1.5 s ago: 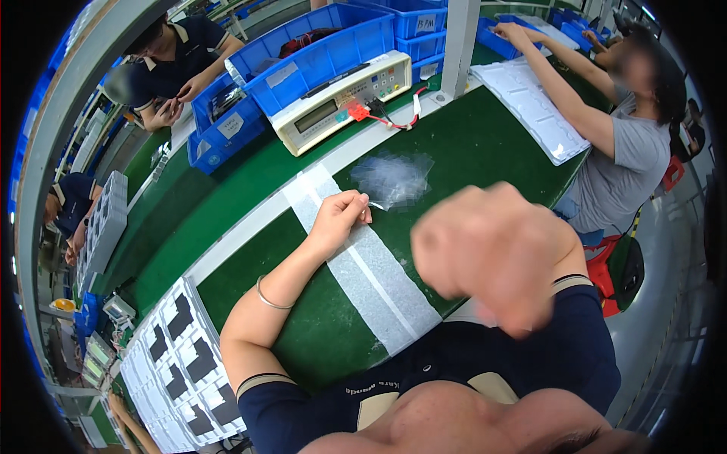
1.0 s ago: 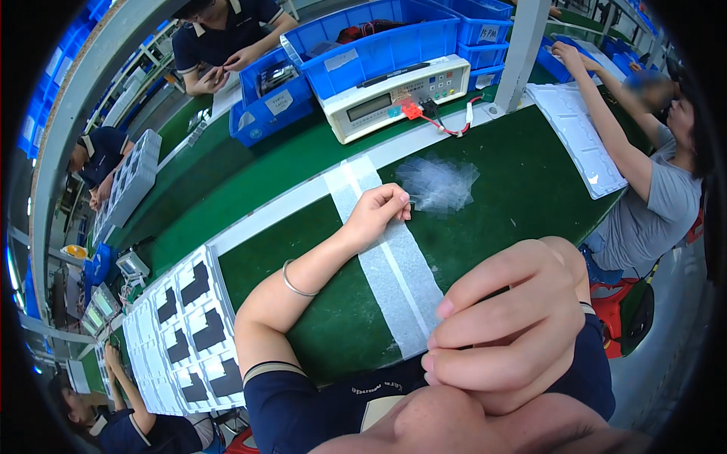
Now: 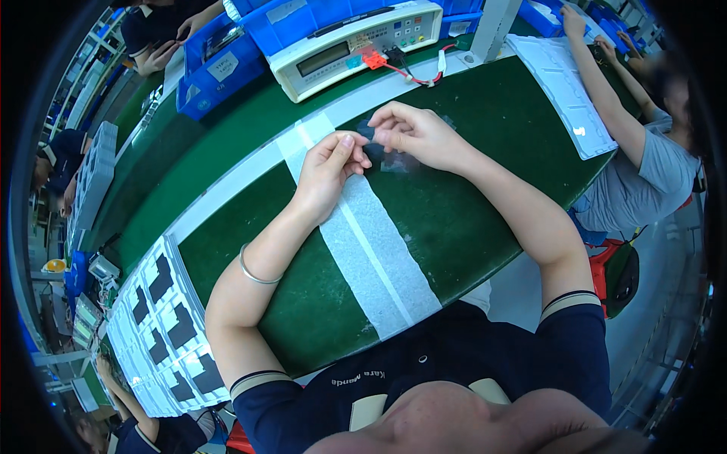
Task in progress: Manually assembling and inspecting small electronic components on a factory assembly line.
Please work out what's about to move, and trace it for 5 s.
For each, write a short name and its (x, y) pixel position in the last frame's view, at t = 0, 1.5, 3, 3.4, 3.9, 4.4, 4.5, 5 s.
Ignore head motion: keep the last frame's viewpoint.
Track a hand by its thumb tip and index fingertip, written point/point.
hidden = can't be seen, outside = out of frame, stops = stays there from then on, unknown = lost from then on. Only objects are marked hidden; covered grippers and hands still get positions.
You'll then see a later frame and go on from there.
small clear plastic film piece: (370, 142) (362, 148) (371, 148) (375, 153) stops
left hand: (347, 135)/(365, 142) (352, 151)/(357, 145) (364, 157)/(366, 148) (365, 160)/(367, 155) (372, 163)/(377, 157) (369, 159)/(376, 153) stops
right hand: (376, 137)/(374, 124) (374, 143)/(375, 139) (381, 154)/(387, 147) (388, 159)/(395, 149) (384, 164)/(391, 152) (388, 154)/(387, 146) stops

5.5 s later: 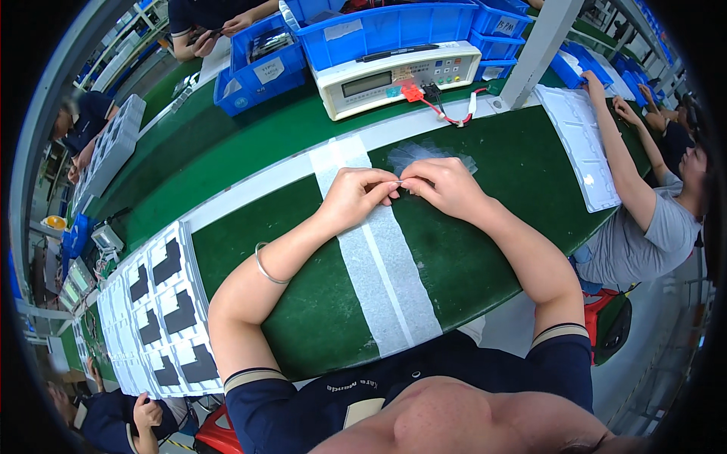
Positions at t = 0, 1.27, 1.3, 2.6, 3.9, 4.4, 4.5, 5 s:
left hand: (394, 185)/(398, 185) (392, 177)/(388, 172) (390, 176)/(388, 172) (414, 184)/(408, 191) (389, 183)/(399, 182) (388, 186)/(403, 188) (386, 183)/(402, 186) (375, 173)/(393, 172)
right hand: (408, 183)/(408, 180) (415, 170)/(415, 165) (416, 169)/(416, 164) (424, 172)/(425, 177) (396, 192)/(405, 174) (397, 197)/(399, 192) (396, 198)/(399, 193) (389, 198)/(396, 196)

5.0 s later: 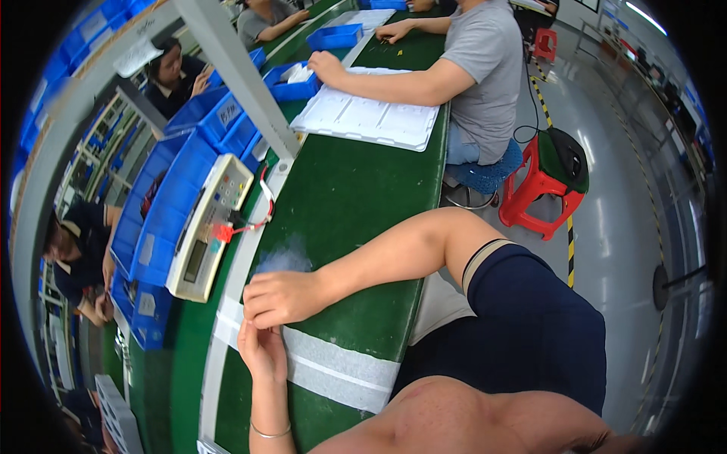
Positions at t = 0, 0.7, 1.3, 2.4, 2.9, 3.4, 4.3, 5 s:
left hand: (246, 319)/(258, 303) (251, 321)/(262, 321) (257, 319)/(269, 314) (268, 321)/(270, 318) (254, 323)/(261, 333) (248, 310)/(259, 317) (242, 310)/(255, 325) (256, 309)/(263, 316)
right hand: (266, 326)/(267, 322) (265, 337)/(266, 332) (258, 317)/(266, 309) (259, 311)/(258, 309) (271, 344)/(272, 339) (268, 323)/(270, 319) (272, 338)/(272, 333) (161, 221)/(147, 198)

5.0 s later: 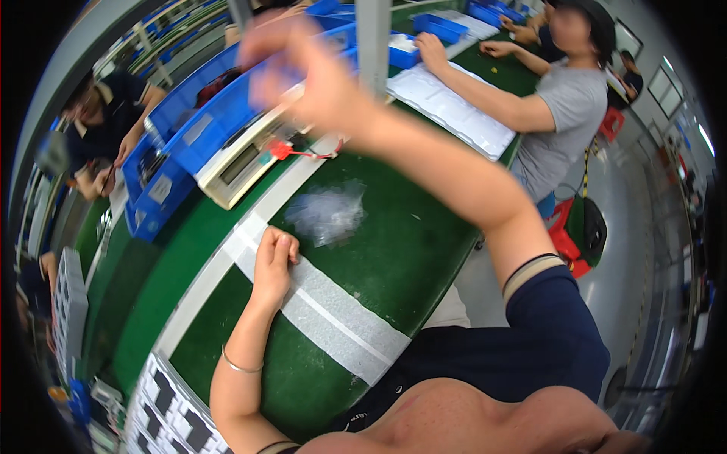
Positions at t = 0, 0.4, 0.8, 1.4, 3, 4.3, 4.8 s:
smartphone: hidden hidden hidden (419, 133) (420, 139) (464, 92) (462, 94)
left hand: (284, 236)/(288, 246) (304, 235)/(308, 244) (294, 228)/(300, 239) (297, 237)/(302, 248) unknown
right hand: (252, 95)/(248, 65) outside unknown

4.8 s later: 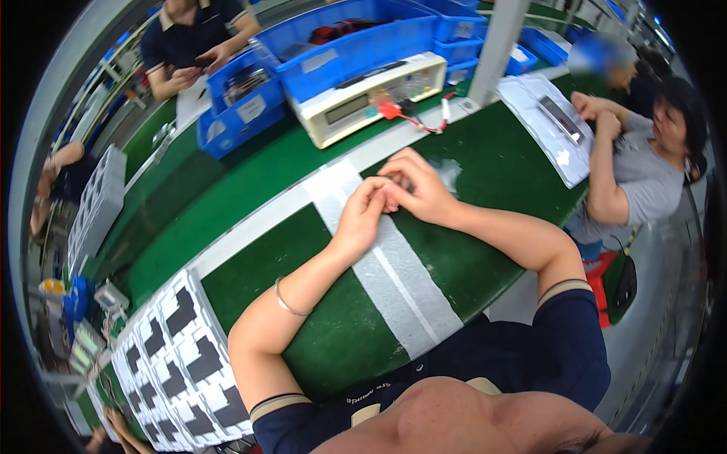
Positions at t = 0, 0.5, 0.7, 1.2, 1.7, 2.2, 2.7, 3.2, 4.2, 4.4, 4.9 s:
small white rolled strip: hidden hidden hidden hidden hidden (400, 204) (401, 182) (405, 189) (386, 202) (386, 192) (386, 202)
left hand: (384, 191)/(393, 188) (384, 195)/(390, 190) (378, 193)/(389, 195) (376, 187)/(391, 199) (380, 186)/(393, 191) (394, 182)/(408, 195) (396, 183)/(402, 187) (399, 188)/(406, 193) (384, 184)/(394, 201) (381, 178)/(391, 195) (392, 191)/(403, 201)
right hand: (388, 186)/(386, 171) (388, 185)/(391, 179) (379, 192)/(379, 188) (388, 194)/(384, 190) (396, 195)/(391, 189) (405, 184)/(408, 183) (417, 153)/(415, 146) (401, 159)/(398, 152) (390, 185)/(391, 180) (394, 185)/(391, 179) (442, 43)/(435, 3)

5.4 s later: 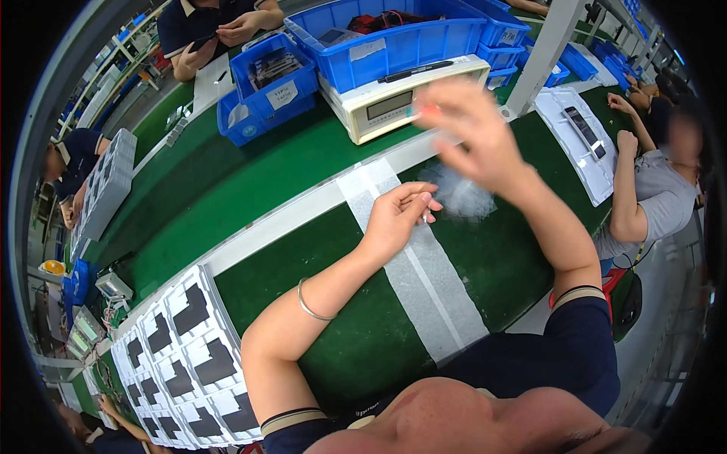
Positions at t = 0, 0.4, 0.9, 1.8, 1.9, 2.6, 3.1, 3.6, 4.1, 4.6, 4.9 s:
small white rolled strip: (424, 217) hidden hidden hidden hidden (438, 207) (437, 206) (436, 206) (440, 211) (444, 216) (447, 219)
left hand: (428, 195)/(435, 193) (424, 194)/(436, 199) (426, 202)/(432, 210) (431, 198)/(436, 206) (431, 197)/(437, 204) (430, 201)/(433, 207) (433, 200)/(438, 202) (428, 202)/(434, 203) (429, 201)/(438, 203) (440, 209)/(451, 210) (449, 219)/(456, 208)
right hand: (438, 141)/(423, 119) (434, 200)/(437, 192) (439, 209)/(441, 199) (440, 188)/(439, 183) (440, 187)/(439, 182) (586, 130)/(590, 121) (609, 154)/(612, 145) (597, 148)/(601, 132) (410, 308)/(447, 318) (367, 355)/(407, 349) (364, 359)/(399, 351)

